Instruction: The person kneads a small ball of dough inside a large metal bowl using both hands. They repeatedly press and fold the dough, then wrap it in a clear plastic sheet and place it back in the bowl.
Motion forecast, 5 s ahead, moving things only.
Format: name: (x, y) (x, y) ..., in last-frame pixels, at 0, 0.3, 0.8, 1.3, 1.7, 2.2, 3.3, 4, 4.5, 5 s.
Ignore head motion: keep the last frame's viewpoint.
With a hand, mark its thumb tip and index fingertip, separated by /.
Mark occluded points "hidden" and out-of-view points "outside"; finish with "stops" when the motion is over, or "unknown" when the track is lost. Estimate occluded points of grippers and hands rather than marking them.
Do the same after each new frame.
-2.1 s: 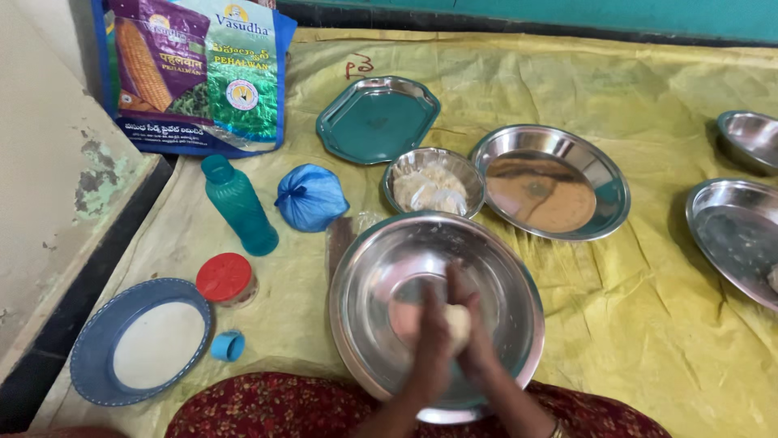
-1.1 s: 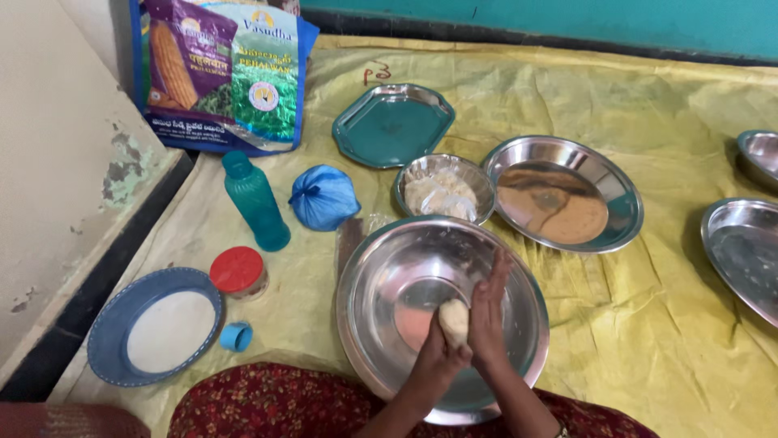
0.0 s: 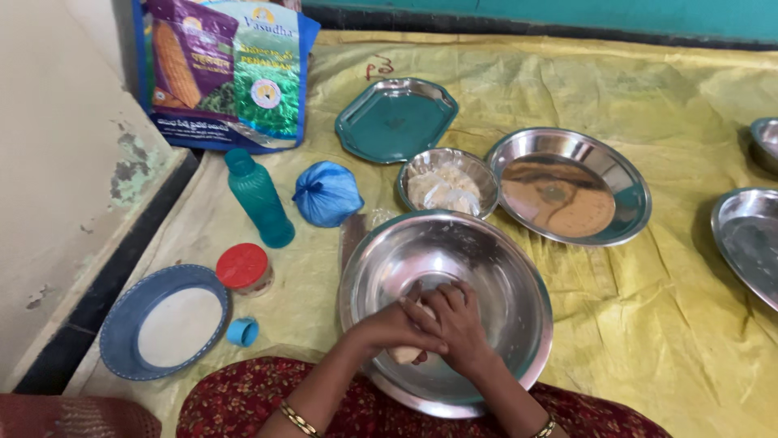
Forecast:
lump of pale dough: (413, 339) (421, 319) (391, 361) (426, 335) (437, 332) (441, 302) (446, 339) stops
small ball of pale dough: hidden hidden hidden hidden hidden (393, 293) (448, 303) (439, 294) (448, 291) (463, 305)
clear plastic bag with dough: (451, 195) (451, 195) (451, 195) (451, 195) (451, 195) (451, 195) (451, 195) (457, 194) (473, 170) (507, 221)
left hand: (443, 351)/(446, 321) (435, 344)/(427, 322) (420, 372)/(421, 364) (410, 329)/(411, 323) (411, 294)/(409, 293) (381, 254)/(397, 276) (430, 199)/(428, 193) (464, 220)/(473, 216) (444, 183)/(444, 176) (464, 252)/(469, 222)
right hand: (411, 337)/(404, 300) (433, 311)/(417, 290) (412, 340)/(407, 320) (427, 341)/(428, 320) (435, 335)/(424, 330) (431, 311)/(442, 296) (448, 286)/(448, 287) (421, 288)/(427, 290) (432, 285)/(434, 286) (477, 288)/(461, 268)

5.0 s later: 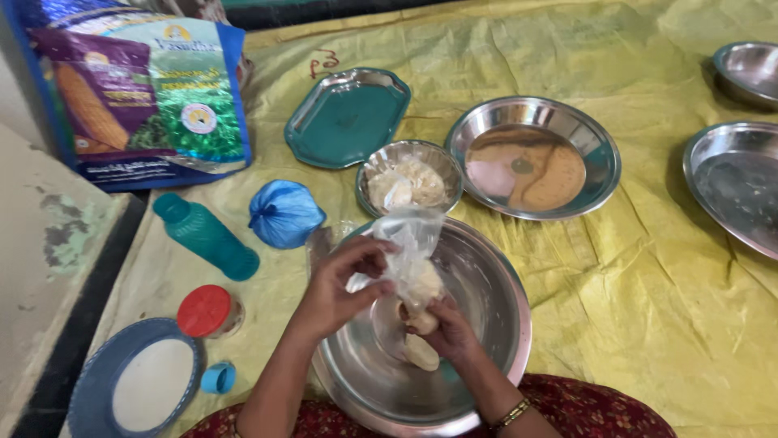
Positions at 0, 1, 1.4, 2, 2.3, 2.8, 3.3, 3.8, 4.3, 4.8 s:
small ball of pale dough: (421, 320) (435, 283) (399, 300) (375, 322) (388, 329) (396, 373) (370, 356) (355, 332) (374, 323) (383, 332)
clear plastic bag with dough: (411, 262) (371, 309) (383, 316) (372, 324) (379, 328) (388, 360) (369, 331) (358, 303) (371, 307) (375, 323)
left hand: (391, 284)/(392, 250) (377, 260)/(370, 266) (385, 277)/(383, 280) (372, 290)/(377, 297) (349, 290)/(365, 294) (382, 350)/(403, 332) (352, 326)/(384, 311) (321, 313)/(334, 296) (341, 295)/(349, 287) (361, 303)/(342, 286)
right hand: (431, 302)/(415, 280) (440, 302)/(448, 259) (398, 308)/(410, 277) (394, 320)/(392, 315) (407, 298)/(398, 292) (401, 320)/(387, 318) (410, 331)/(412, 279) (382, 314)/(388, 309) (411, 286)/(406, 288) (396, 310)/(401, 290)

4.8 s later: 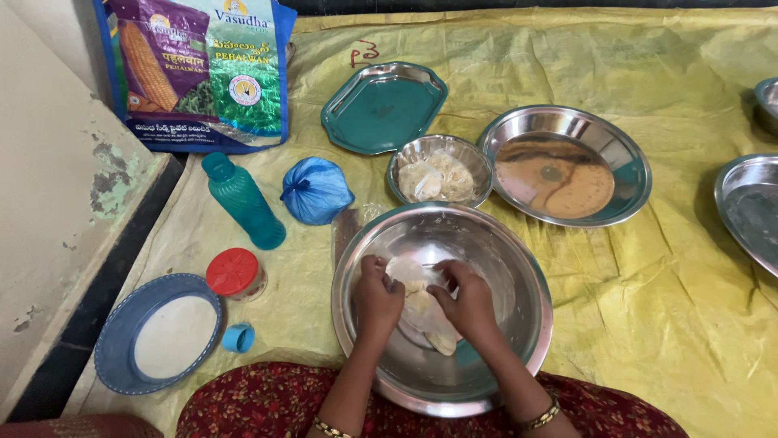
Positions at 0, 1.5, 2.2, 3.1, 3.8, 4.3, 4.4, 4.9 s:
small ball of pale dough: (419, 310) hidden (443, 365) (447, 358) (451, 354) (429, 345) (429, 341) (434, 356)
clear plastic bag with dough: (416, 299) (446, 304) (432, 329) (438, 321) (442, 317) (419, 315) (418, 311) (432, 322)
left hand: (400, 281)/(383, 263) (438, 295)/(426, 275) (417, 333)/(426, 311) (418, 318)/(424, 297) (443, 310)/(433, 294) (420, 307)/(393, 296) (416, 306)/(389, 290) (401, 307)/(432, 298)
right hand: (434, 291)/(441, 272) (468, 286)/(456, 273) (446, 280)/(449, 272) (476, 269)/(483, 259) (464, 279)/(459, 270) (459, 274)/(457, 270) (462, 269)/(458, 269) (462, 285)/(438, 277)

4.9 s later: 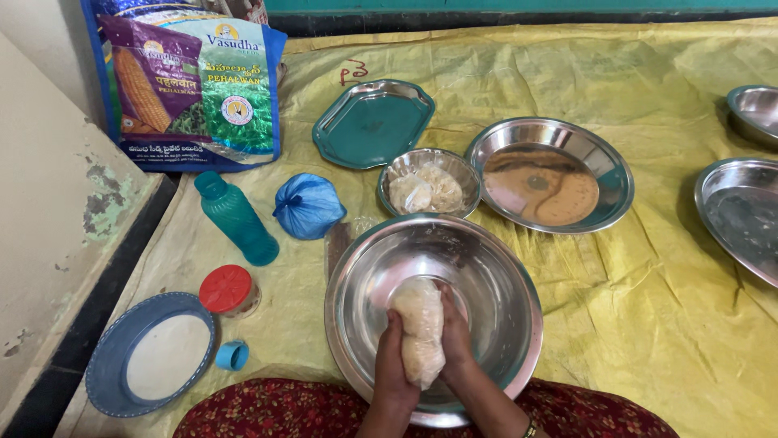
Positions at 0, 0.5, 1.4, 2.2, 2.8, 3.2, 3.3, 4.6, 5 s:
clear plastic bag with dough: (419, 326) (433, 304) (439, 198) stops
left hand: (388, 312)/(419, 302) (417, 305)/(408, 291) (440, 216)/(428, 180) (421, 231)/(421, 208) (343, 314)/(317, 287) (336, 300)/(306, 285) (327, 302)/(304, 289) (296, 315)/(292, 313) (297, 318)/(291, 313)
right hand: (448, 289)/(424, 282) (465, 280)/(444, 270) (439, 293)/(437, 292) (467, 272)/(464, 271) (622, 254)/(622, 247) (608, 266)/(602, 259) (589, 264)/(582, 259) (592, 346)/(586, 339) (540, 421)/(550, 411)

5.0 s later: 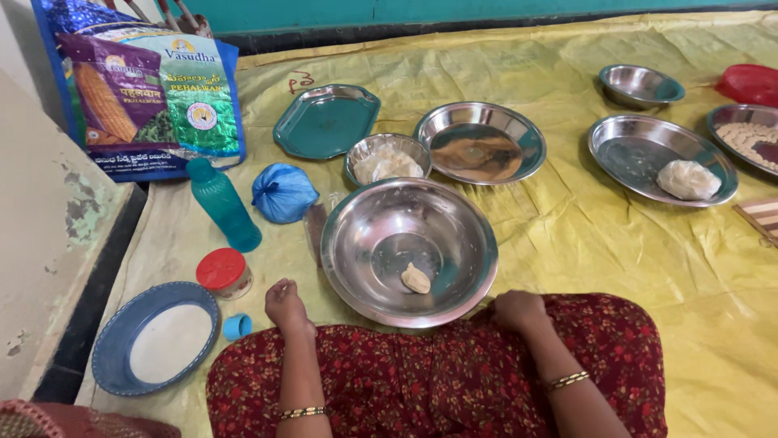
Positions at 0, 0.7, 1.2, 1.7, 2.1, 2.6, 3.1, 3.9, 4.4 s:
lump of pale dough: (416, 279) (416, 279) (403, 273) (395, 241) (400, 267) (399, 261) stops
left hand: (292, 283)/(286, 280) (319, 264)/(305, 260) (347, 272)/(319, 248) (346, 274)/(320, 253) (347, 271)/(323, 250) (351, 269)/(325, 245) (347, 270)/(326, 250) (350, 273)/(326, 249) (346, 273)/(322, 255)
right hand: (498, 319)/(505, 313) (458, 279)/(460, 273) (410, 288)/(395, 268) (400, 263)/(388, 244) (414, 285)/(410, 261) (380, 248)/(386, 241) (399, 290)/(395, 261) (376, 243)/(385, 239) (397, 291)/(392, 266)

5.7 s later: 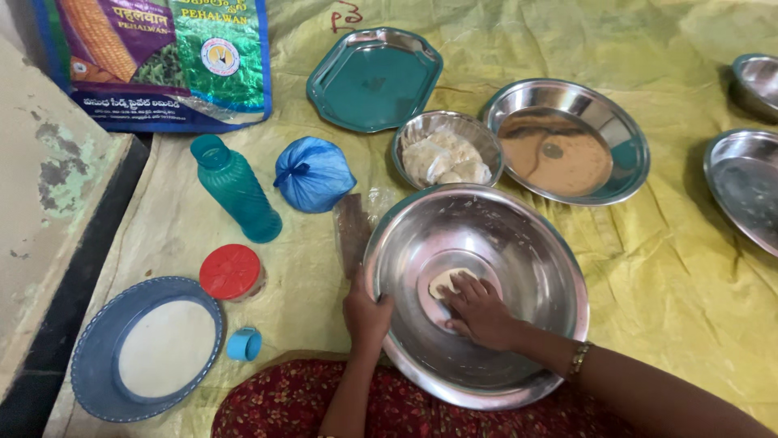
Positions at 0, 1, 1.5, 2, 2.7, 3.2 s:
lump of pale dough: (446, 282) (438, 245) (462, 302) (432, 265) (456, 300) (433, 255)
right hand: (447, 323)/(441, 287) (428, 260)/(438, 248) (466, 334)/(465, 316) (424, 278)/(430, 259) (460, 340)/(456, 315) (424, 260)/(437, 257)

